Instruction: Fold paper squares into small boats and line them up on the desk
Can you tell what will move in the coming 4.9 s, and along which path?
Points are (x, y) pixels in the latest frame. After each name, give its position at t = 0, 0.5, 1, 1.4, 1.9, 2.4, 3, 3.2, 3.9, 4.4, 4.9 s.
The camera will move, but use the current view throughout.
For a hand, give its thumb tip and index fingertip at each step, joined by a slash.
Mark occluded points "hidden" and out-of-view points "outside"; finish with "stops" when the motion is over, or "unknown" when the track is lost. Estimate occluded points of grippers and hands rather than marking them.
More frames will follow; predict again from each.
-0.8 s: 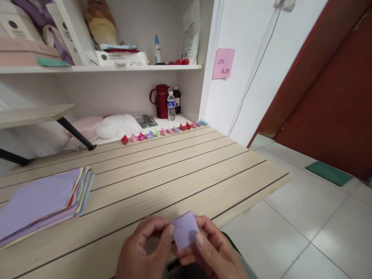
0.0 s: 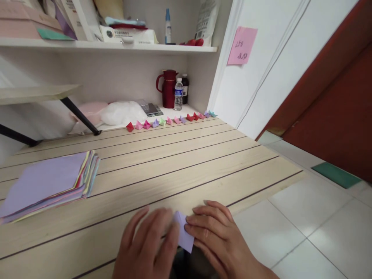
folded lavender origami paper: (184, 231) (184, 228) (181, 222) (181, 221) (179, 222) (184, 218) (181, 219) (181, 219) (181, 238) (178, 182) (159, 135)
left hand: (169, 231)/(177, 223) (173, 245)/(180, 229) (172, 232)/(168, 236) (174, 228)/(167, 232) (169, 231)/(167, 219) (166, 253)/(184, 228) (165, 255)/(179, 227) (164, 259)/(178, 228) (172, 251)/(174, 241) (165, 218)/(152, 189) (149, 139)/(145, 139)
right hand: (197, 240)/(187, 231) (198, 242)/(187, 229) (193, 221)/(192, 225) (186, 217)/(192, 220) (188, 216)/(185, 216) (194, 242)/(186, 213) (210, 241)/(188, 224) (211, 236)/(188, 222) (201, 237)/(184, 232) (183, 185)/(187, 196) (160, 134)/(164, 144)

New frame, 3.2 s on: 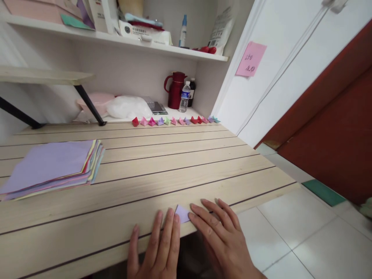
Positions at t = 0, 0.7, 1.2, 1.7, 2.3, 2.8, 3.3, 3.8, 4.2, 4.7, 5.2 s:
folded lavender origami paper: (182, 214) (182, 231) (185, 177) (168, 131) (163, 136) (162, 143) (168, 147) stops
left hand: (164, 249)/(179, 221) (172, 242)/(175, 234) (170, 209)/(157, 181) (157, 134)/(151, 134) (161, 140)/(161, 144) (162, 140)/(162, 148) (166, 147)/(167, 151) (167, 149)/(164, 155) (165, 149)/(166, 154) (166, 146)/(165, 151) (166, 146)/(166, 152)
right hand: (209, 232)/(189, 217) (201, 231)/(186, 225) (190, 180)/(193, 190) (169, 130)/(170, 140) (165, 135)/(166, 145) (177, 129)/(170, 126) (171, 142)/(164, 131) (171, 143)/(163, 140) (171, 141)/(162, 140) (170, 147)/(167, 141) (167, 146)/(169, 142)

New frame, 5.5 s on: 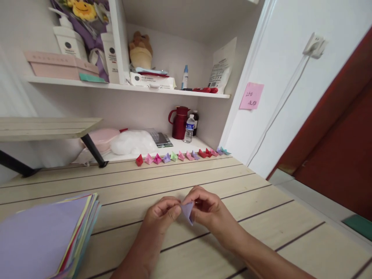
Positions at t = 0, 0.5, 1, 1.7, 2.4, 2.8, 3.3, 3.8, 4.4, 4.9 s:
folded lavender origami paper: (187, 211) (186, 208) (182, 213) (181, 213) (175, 205) (173, 204) (176, 204) (181, 200) (175, 212) (180, 200)
left hand: (181, 208)/(181, 208) (188, 212)/(186, 198) (185, 211)/(185, 203) (179, 205)/(185, 206) (177, 202)/(179, 200) (172, 201)/(175, 199) (178, 204)/(177, 199) (178, 203)/(170, 195) (181, 208)/(185, 205) (172, 198)/(175, 196)
right hand: (186, 211)/(184, 208) (187, 206)/(184, 204) (187, 209)/(177, 206) (183, 208)/(178, 209) (184, 204)/(180, 186) (178, 212)/(176, 206) (172, 220)/(181, 219) (182, 211)/(192, 215) (178, 222)/(186, 223) (179, 210)/(190, 213)

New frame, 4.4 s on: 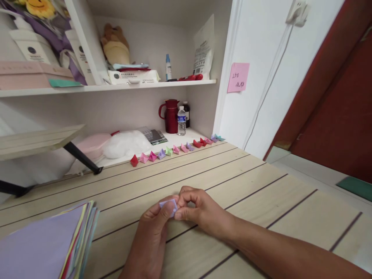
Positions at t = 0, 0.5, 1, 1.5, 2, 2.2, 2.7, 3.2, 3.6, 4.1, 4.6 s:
folded lavender origami paper: (169, 207) (173, 194) (163, 199) (172, 201) (170, 199) (171, 205) (171, 205) (173, 197) (174, 196) (178, 202) (178, 187)
left hand: (174, 202)/(179, 198) (165, 194)/(170, 191) (167, 198)/(165, 204) (174, 201)/(173, 213) (171, 199)/(172, 201) (169, 198)/(171, 201) (167, 198)/(172, 204) (173, 200)/(174, 207) (170, 202)/(171, 200) (172, 205)/(178, 201) (170, 200)/(164, 191)
right hand: (172, 216)/(181, 215) (172, 204)/(185, 205) (169, 216)/(177, 206) (171, 206)/(186, 214) (168, 206)/(183, 212) (168, 212)/(183, 215) (170, 211)/(183, 216) (172, 204)/(184, 211) (176, 199)/(175, 180) (179, 199)/(180, 205) (180, 187)/(185, 190)

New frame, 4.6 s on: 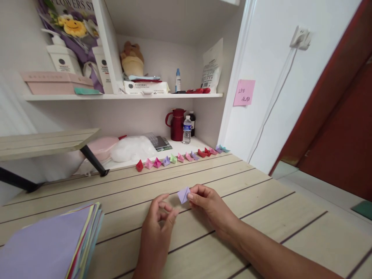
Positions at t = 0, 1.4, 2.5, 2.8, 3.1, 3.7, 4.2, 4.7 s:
folded lavender origami paper: (184, 195) (183, 198) (177, 208) (176, 205) (176, 209) (200, 236) (200, 236) (207, 235)
left hand: (176, 208)/(169, 198) (176, 204)/(180, 210) (174, 205)/(168, 231) (174, 206)/(171, 232) (166, 202)/(167, 235) (170, 204)/(168, 224) (193, 221)/(190, 218) (203, 243)/(208, 225)
right hand: (186, 195)/(190, 199) (185, 196)/(187, 201) (185, 203)/(182, 211) (182, 207)/(179, 200) (182, 205)/(182, 208) (190, 191)/(175, 202) (200, 179)/(190, 187) (196, 184)/(191, 187)

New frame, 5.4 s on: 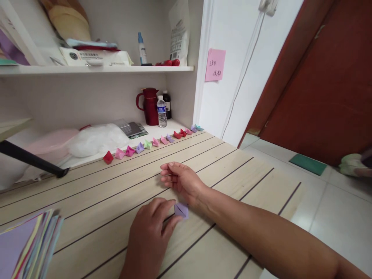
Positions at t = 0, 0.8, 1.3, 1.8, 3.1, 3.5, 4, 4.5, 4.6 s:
folded lavender origami paper: (181, 210) (157, 204) (148, 206) (154, 193) (146, 197) (149, 196) (146, 199) (152, 198) (153, 197)
left hand: (178, 215)/(178, 206) (155, 200)/(157, 202) (136, 195)/(145, 192) (149, 204)/(145, 190) (144, 200)/(143, 195) (146, 202)/(145, 198) (144, 201)/(143, 198) (147, 205)/(148, 201) (148, 205)/(150, 201)
right hand: (169, 165)/(163, 168) (154, 182)/(154, 185) (149, 199)/(153, 202) (153, 186)/(155, 190) (149, 205)/(145, 184) (148, 203)/(145, 187) (150, 198)/(146, 185) (155, 200)/(145, 189) (156, 201)/(145, 190)

